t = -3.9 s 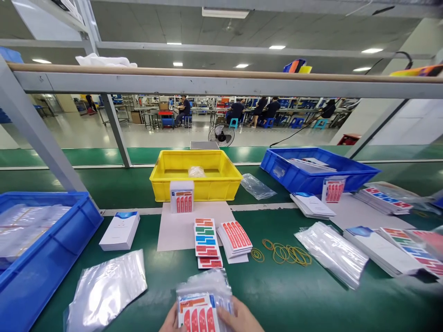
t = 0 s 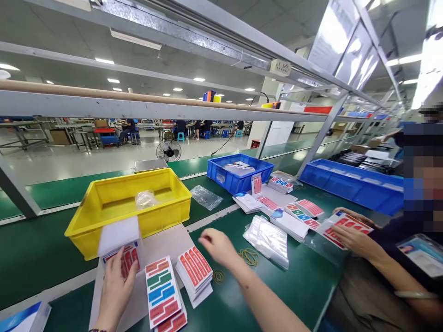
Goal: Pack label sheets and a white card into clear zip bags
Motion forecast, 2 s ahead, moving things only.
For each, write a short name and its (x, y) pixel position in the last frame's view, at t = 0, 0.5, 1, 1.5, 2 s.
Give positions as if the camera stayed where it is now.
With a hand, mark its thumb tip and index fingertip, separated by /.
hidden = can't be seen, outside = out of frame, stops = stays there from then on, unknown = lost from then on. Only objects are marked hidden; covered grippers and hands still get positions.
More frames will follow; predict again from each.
yellow rubber band: (219, 275) (219, 275) (218, 279) (220, 260) (118, 274)
left hand: (134, 257)/(123, 247) (133, 259)/(121, 250) (132, 259)/(123, 251) (129, 262)/(125, 254) (130, 273)/(131, 268)
right hand: (201, 239)/(199, 242) (218, 268)/(221, 268) (214, 272)/(216, 270) (225, 261)/(219, 262) (132, 276)/(129, 272)

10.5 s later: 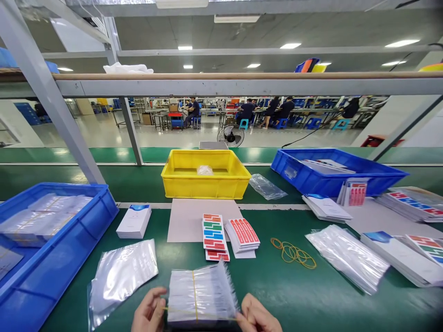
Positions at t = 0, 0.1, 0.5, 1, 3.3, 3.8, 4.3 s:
stack of bagged label sets: hidden (200, 295) (202, 298) (202, 295) hidden hidden (44, 230)
yellow rubber band: hidden (195, 295) (196, 297) (196, 293) hidden hidden (33, 228)
yellow rubber band: hidden (203, 304) (199, 262) hidden hidden hidden hidden

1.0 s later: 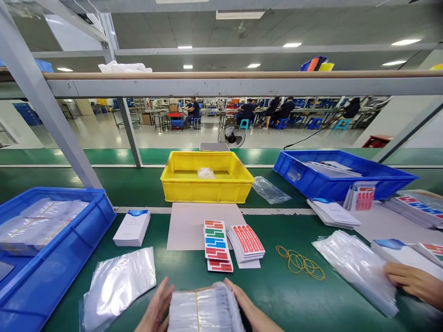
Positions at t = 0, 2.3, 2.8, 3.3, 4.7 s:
stack of bagged label sets: (204, 312) hidden hidden (31, 244) outside
yellow rubber band: (197, 311) hidden hidden (16, 243) hidden

